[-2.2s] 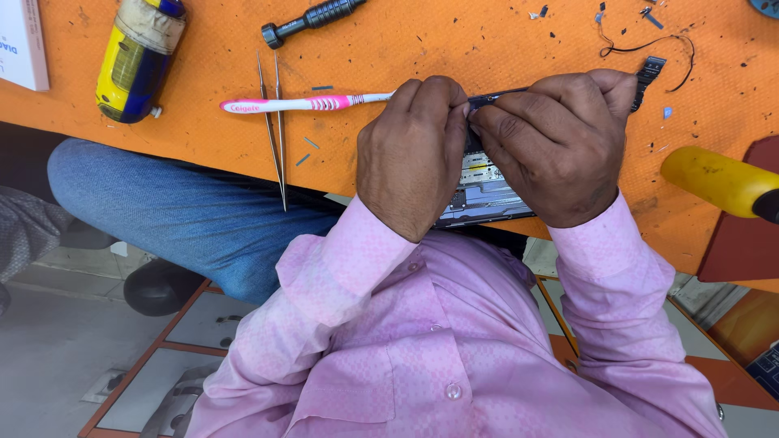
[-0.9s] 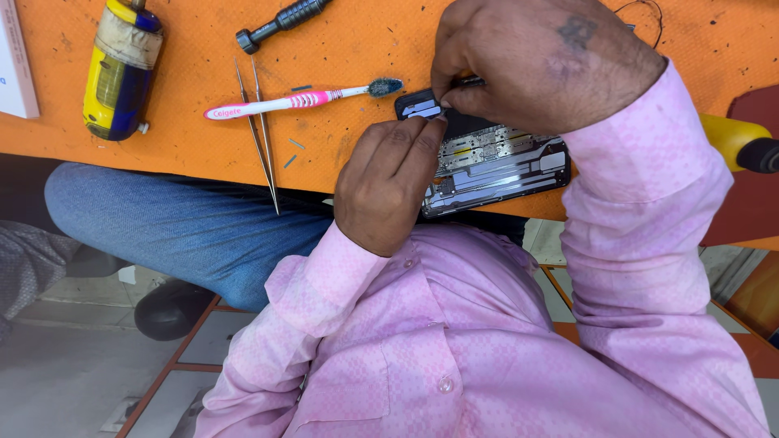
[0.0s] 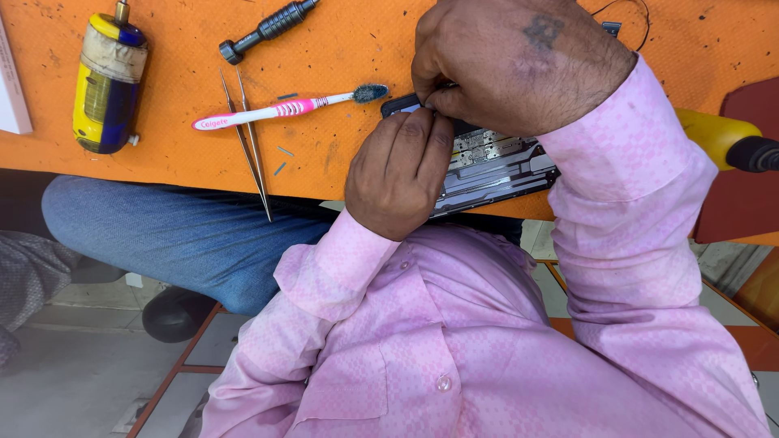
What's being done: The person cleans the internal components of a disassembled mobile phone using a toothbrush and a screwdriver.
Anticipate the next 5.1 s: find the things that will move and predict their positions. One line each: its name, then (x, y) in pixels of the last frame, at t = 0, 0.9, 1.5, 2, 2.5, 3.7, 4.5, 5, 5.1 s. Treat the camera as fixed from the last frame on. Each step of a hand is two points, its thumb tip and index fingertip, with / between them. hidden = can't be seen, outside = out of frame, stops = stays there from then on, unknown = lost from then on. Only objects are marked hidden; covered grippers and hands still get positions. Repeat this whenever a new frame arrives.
disassembled foldable phone: (477, 148) (475, 150) (474, 145) (455, 162) (447, 156) (450, 140) (478, 160) (487, 163) (503, 174)
left hand: (436, 144)/(441, 111) (432, 133)/(433, 103) (424, 135)/(424, 108) (285, 153)/(276, 139) (187, 66)/(175, 46) (396, 158)/(403, 105) (452, 154)/(435, 79) (471, 163)/(464, 80) (478, 173)/(475, 106)
right hand: (441, 102)/(435, 91) (438, 102)/(430, 87) (438, 98)/(433, 85) (427, 113)/(422, 103) (471, 97)/(456, 94) (453, 156)/(429, 103) (538, 222)/(547, 189) (531, 221)/(544, 188) (529, 222)/(542, 195)

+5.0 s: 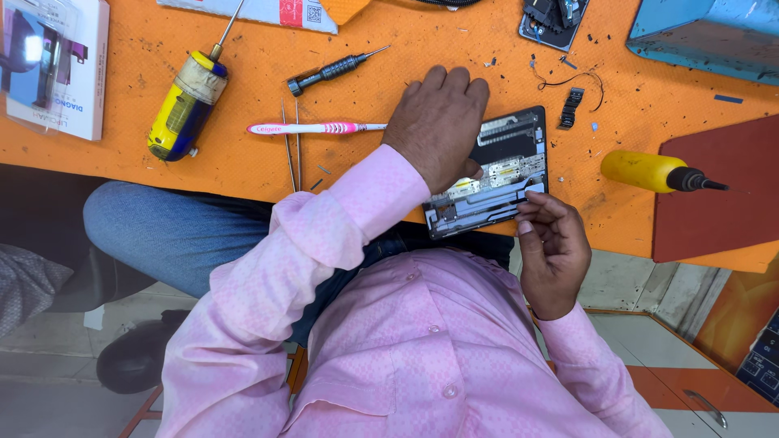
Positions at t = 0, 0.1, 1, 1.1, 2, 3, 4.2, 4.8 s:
disassembled foldable phone: (489, 174) (503, 181) (488, 188) (476, 212) (482, 161) (472, 170) (483, 138) (481, 141)
yellow and blue rotary tool with metal shaft: (187, 106) (187, 106) (187, 106) (187, 106) (194, 86) (393, 220) (365, 239) (365, 240)
left hand: (476, 173)/(474, 107) (484, 178)/(483, 124) (367, 206)/(346, 154) (396, 196)/(392, 153) (233, 104)/(198, 69) (385, 222)/(382, 160) (355, 237)/(355, 184) (358, 237)/(356, 184)
right hand: (524, 224)/(534, 196) (523, 224)/(533, 201) (553, 183)/(524, 151) (533, 200)/(501, 164) (527, 162)/(502, 137) (520, 170)/(495, 150) (528, 153)/(558, 110) (518, 161)/(543, 109)

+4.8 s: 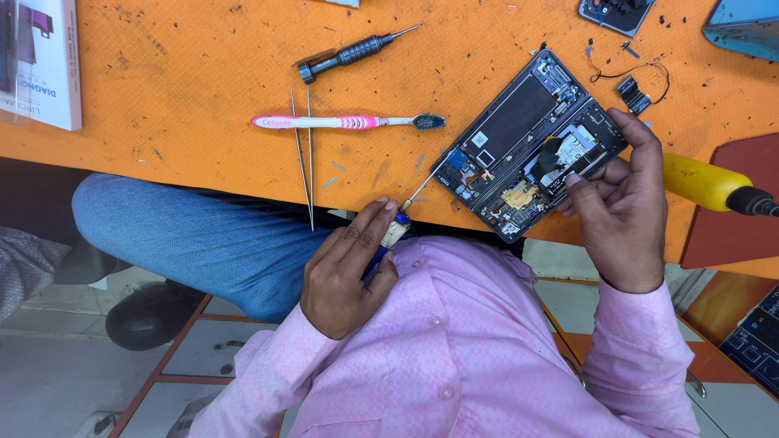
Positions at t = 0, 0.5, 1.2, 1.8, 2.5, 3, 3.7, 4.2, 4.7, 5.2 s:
disassembled foldable phone: (531, 146) (531, 155) (710, 228) (708, 192) (514, 136) (519, 121) stops
yellow and blue rotary tool with metal shaft: (385, 243) (377, 255) (314, 97) (224, 150) (359, 231) (376, 243) (378, 237) stops
left hand: (385, 255)/(388, 202) (374, 266)/(373, 215) (336, 143)/(296, 86) (265, 190)/(257, 141) (369, 256)/(352, 210) (381, 266)/(372, 221) (380, 261)/(375, 212) stops
right hand: (572, 176)/(614, 117) (589, 183)/(628, 132) (749, 250)/(741, 211) (705, 226)/(723, 183) (577, 157)/(628, 102) (432, 189)/(463, 140) (424, 185)/(462, 141) stops

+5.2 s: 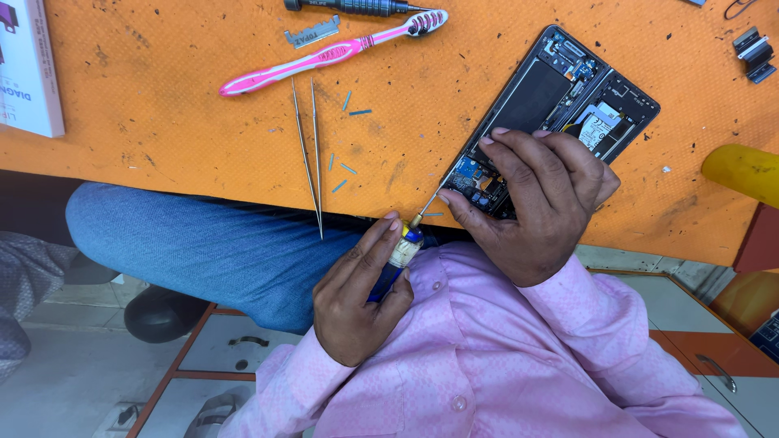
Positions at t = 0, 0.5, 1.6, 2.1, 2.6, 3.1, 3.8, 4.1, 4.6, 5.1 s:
yellow and blue rotary tool with metal shaft: (399, 259) (401, 256) (401, 255) (401, 255) (402, 254) (402, 254) (401, 256) (390, 253) (415, 226) (418, 224)
left hand: (400, 275)/(393, 222) (404, 271)/(398, 217) (401, 272)/(397, 216) (402, 273)/(398, 218) (403, 272)/(397, 215) (404, 271)/(398, 215) (406, 272)/(397, 218) (398, 269)/(388, 213) (417, 242)/(414, 183) (417, 244)/(413, 186)
right hand: (445, 191)/(489, 147) (448, 191)/(490, 146) (452, 190)/(491, 145) (449, 188)/(490, 146) (452, 189)/(492, 145) (451, 186)/(490, 146) (452, 186)/(491, 146) (451, 188)/(491, 144) (474, 158)/(512, 128) (474, 156)/(511, 130)

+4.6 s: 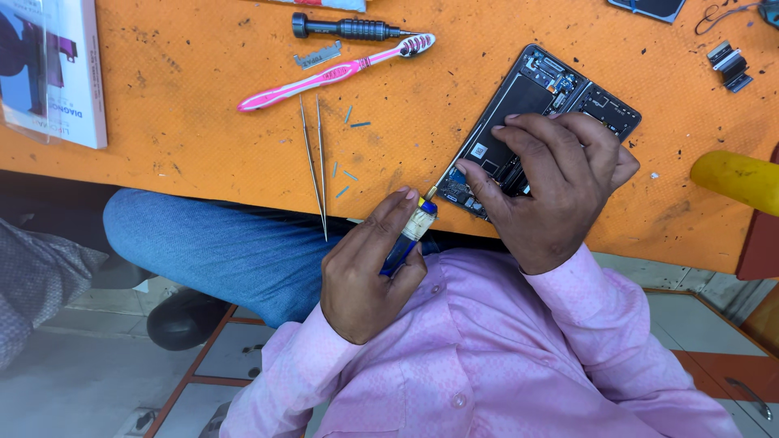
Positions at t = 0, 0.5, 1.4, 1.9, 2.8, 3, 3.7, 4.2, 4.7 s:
yellow and blue rotary tool with metal shaft: (411, 232) (414, 230) (414, 227) (417, 223) (416, 223) (417, 223) (419, 220) (421, 218) (424, 214)
left hand: (414, 248)/(409, 192) (415, 250)/(409, 195) (414, 247)/(411, 190) (416, 245)/(413, 187) (415, 241)/(417, 184) (416, 242)/(416, 182) (419, 238)/(419, 179) (422, 235)/(423, 177) (423, 231)/(424, 172)
right hand: (468, 169)/(503, 142) (469, 167)/(502, 143) (469, 164)/(502, 142) (473, 159)/(503, 140) (475, 160)/(506, 137) (475, 158)/(507, 138) (479, 151)/(510, 137) (482, 148)/(510, 136) (485, 147)/(511, 135)

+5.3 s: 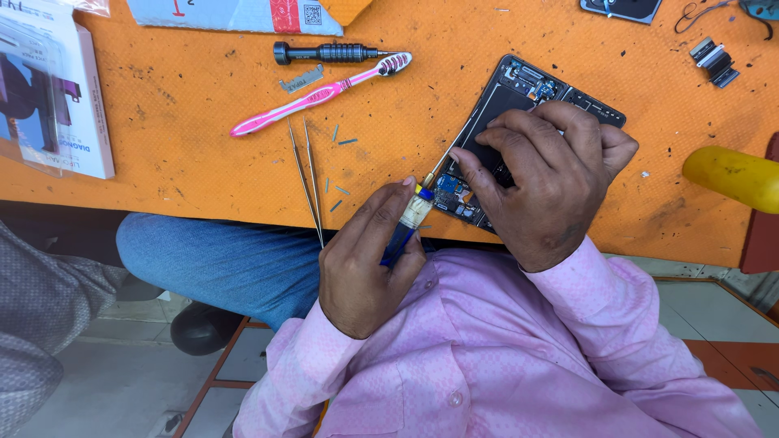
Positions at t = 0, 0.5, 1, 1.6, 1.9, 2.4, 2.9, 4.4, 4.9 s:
disassembled foldable phone: (525, 131) (526, 133) (526, 134) (527, 134) (527, 134) (529, 131) (529, 132) (525, 149) (520, 146)
yellow and blue rotary tool with metal shaft: (409, 223) (413, 217) (415, 213) (419, 210) (420, 206) (425, 198) (429, 194) (386, 235) (394, 228)
left hand: (412, 238)/(408, 180) (415, 235)/(411, 175) (416, 230)/(413, 169) (420, 229)/(417, 166) (422, 224)/(419, 161) (426, 216)/(424, 151) (429, 212)/(428, 148) (391, 251)/(390, 197) (398, 244)/(400, 185)
right hand: (463, 155)/(490, 145) (465, 157)/(487, 133) (464, 158)/(481, 123) (467, 164)/(486, 124) (469, 164)/(487, 124) (470, 159)/(487, 120) (471, 156)/(489, 117) (555, 162)/(611, 117) (474, 152)/(503, 125)

